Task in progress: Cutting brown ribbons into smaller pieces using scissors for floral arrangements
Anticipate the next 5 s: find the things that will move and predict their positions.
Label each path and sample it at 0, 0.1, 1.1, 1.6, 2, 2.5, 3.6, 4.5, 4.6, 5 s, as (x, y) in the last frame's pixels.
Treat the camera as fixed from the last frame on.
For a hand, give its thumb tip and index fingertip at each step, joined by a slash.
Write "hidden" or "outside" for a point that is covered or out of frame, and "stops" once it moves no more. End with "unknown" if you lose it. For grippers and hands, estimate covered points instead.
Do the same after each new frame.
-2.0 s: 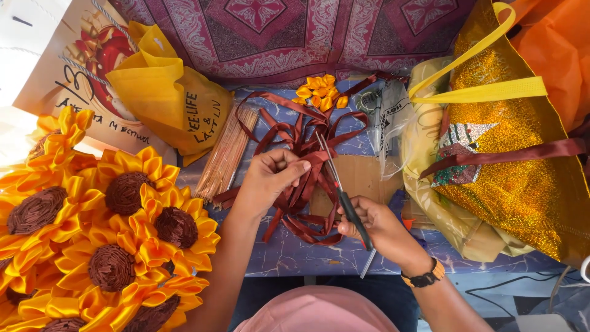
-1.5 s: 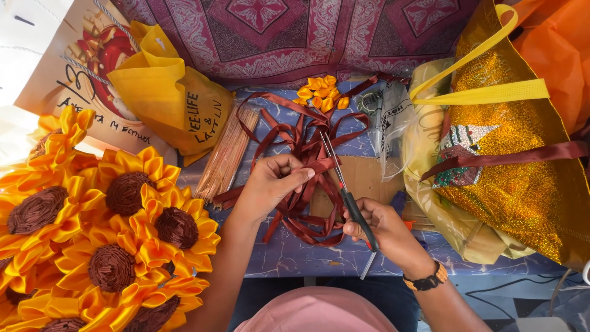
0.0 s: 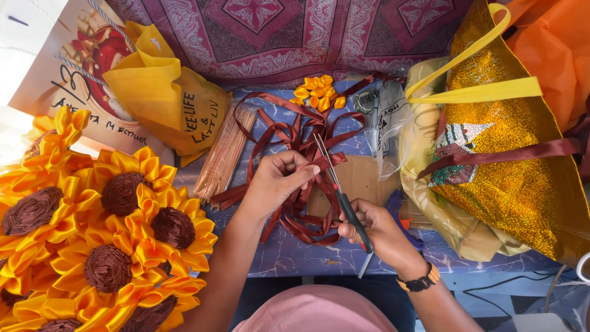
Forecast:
black-handled scissors: (338, 192) (339, 192) (359, 186) (377, 179) (372, 180) (369, 182) (358, 185) (354, 185) (353, 185) (349, 190)
long brown satin ribbon: (317, 166) (317, 166) (318, 166) (331, 151) (332, 148) (331, 147) (334, 152) stops
left hand: (317, 167)/(306, 179) (317, 167)/(307, 178) (311, 172)/(307, 179) (321, 158)/(328, 145) (323, 150)/(324, 154) (327, 147)/(327, 152) (329, 154)/(330, 162) (327, 159)/(330, 160) stops
right hand: (336, 227)/(341, 221) (336, 226)/(344, 222) (354, 226)/(364, 217) (371, 218)/(380, 213) (364, 219)/(372, 216) (360, 216)/(363, 214) (352, 221)/(357, 218) (346, 219)/(351, 217) (347, 220)/(354, 219) (342, 226)/(347, 221)

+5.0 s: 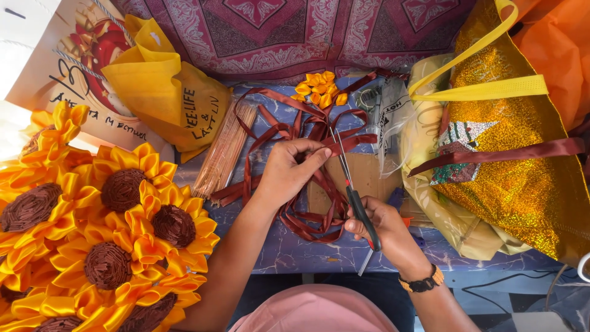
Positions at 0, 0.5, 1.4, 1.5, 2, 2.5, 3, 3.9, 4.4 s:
black-handled scissors: (348, 186) (351, 184) (419, 140) (405, 145) (385, 151) (358, 170) (358, 174) (351, 179) (351, 180)
long brown satin ribbon: (332, 148) (330, 152) (324, 129) (320, 130) (319, 130) (324, 143) (326, 144) (326, 145) (331, 148)
left hand: (327, 154)/(330, 155) (325, 159)/(328, 160) (274, 151)/(272, 141) (247, 151)/(248, 133) (222, 165)/(213, 130) (327, 155)/(328, 150) (316, 144)/(318, 150) (318, 144)/(323, 154) (325, 148)/(330, 159)
right hand: (341, 223)/(346, 217) (341, 220)/(351, 217) (398, 180)/(408, 175) (385, 183)/(398, 176) (368, 186)/(383, 183) (344, 209)/(362, 204) (349, 213)/(362, 208) (344, 218)/(351, 213) (344, 216)/(352, 214)

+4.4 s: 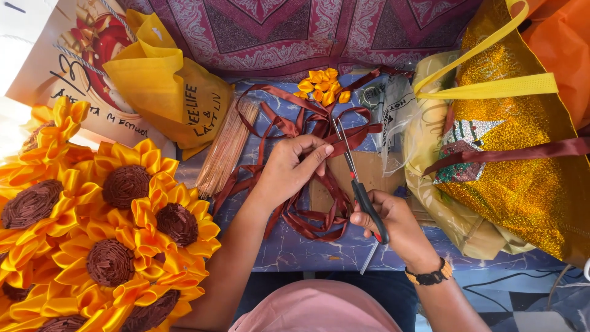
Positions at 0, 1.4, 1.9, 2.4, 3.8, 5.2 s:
black-handled scissors: (355, 180) (361, 181) (355, 181) (349, 184) (342, 186) (368, 171)
left hand: (330, 147)/(334, 158) (321, 156)/(323, 162) (324, 156)/(325, 165) (323, 153)/(324, 161) (329, 155)/(328, 164) (330, 164)/(334, 153)
right hand: (348, 216)/(356, 214) (352, 217)/(363, 215) (346, 219)/(354, 214) (344, 219)/(349, 215) (334, 223)/(344, 219) (357, 215)/(373, 206)

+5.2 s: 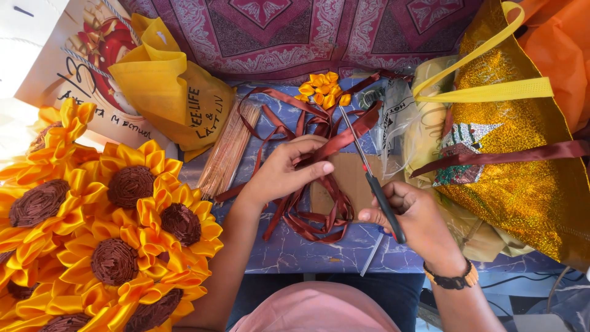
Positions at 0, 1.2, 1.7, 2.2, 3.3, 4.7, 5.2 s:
black-handled scissors: (369, 173) (385, 165) (399, 167) (404, 163) (370, 173) (359, 177) (349, 181)
left hand: (331, 166)/(335, 156) (327, 153)/(335, 151) (322, 155)/(319, 151) (241, 92)/(248, 79) (335, 147)/(333, 156) (328, 148)/(335, 152) (326, 148)/(331, 153)
right hand: (358, 217)/(373, 209) (375, 212)/(388, 202) (389, 217)/(404, 204) (392, 214)/(406, 203) (360, 211)/(374, 206) (353, 211)/(366, 214) (344, 213)/(351, 215)

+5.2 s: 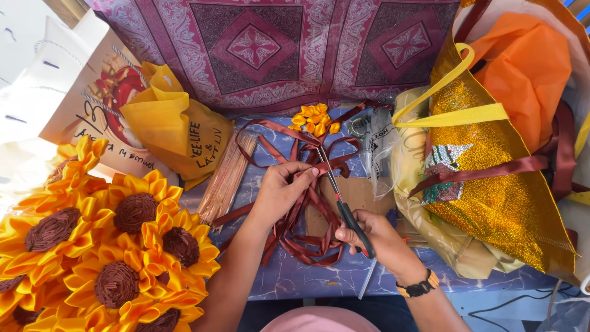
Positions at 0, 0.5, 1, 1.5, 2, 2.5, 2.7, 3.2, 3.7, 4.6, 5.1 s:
black-handled scissors: (339, 201) (338, 198) (333, 206) (330, 199) (332, 199) (331, 200) (333, 201) (330, 204) (332, 201) (318, 194) (316, 190)
long brown satin ribbon: (322, 168) (318, 167) (314, 167) (315, 169) (315, 170) (315, 169) (314, 168) (314, 173) (309, 172) (297, 165) (295, 162)
left hand: (316, 170)/(321, 175) (311, 169)/(312, 180) (302, 171)/(306, 173) (306, 174)/(310, 175) (308, 173)/(313, 174) (306, 173)/(310, 175) (308, 172)/(311, 173) (312, 174)/(316, 176) (297, 179)/(300, 179) (290, 170)/(294, 169) (288, 167)/(292, 166)
right hand: (336, 231)/(344, 234) (334, 230)/(345, 234) (332, 242)/(324, 233) (328, 230)/(326, 227) (328, 230)/(329, 231) (326, 234)/(331, 235) (330, 229)/(331, 235) (324, 238)/(329, 237) (329, 232)/(332, 235) (316, 221)/(319, 224) (313, 221)/(317, 220)

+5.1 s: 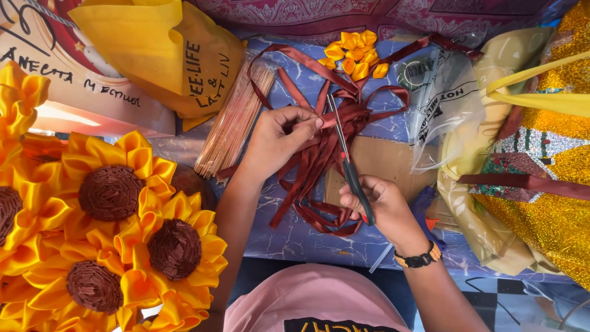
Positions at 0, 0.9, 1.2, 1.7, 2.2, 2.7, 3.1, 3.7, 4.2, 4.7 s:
left hand: (317, 126)/(322, 126) (309, 130)/(312, 132) (311, 130)/(312, 132) (310, 127)/(313, 130) (314, 129)/(316, 134) (318, 131)/(319, 136) (314, 131)/(316, 135) (321, 130)/(324, 135) (315, 132)/(318, 137) (316, 135)/(318, 141)
right hand: (337, 197)/(342, 193) (346, 192)/(350, 189) (345, 196)/(346, 192) (340, 196)/(342, 193) (341, 197)/(346, 195) (337, 198)/(341, 196) (338, 201)/(343, 198) (333, 200)/(340, 199) (331, 202)/(338, 202) (334, 209)/(325, 195)

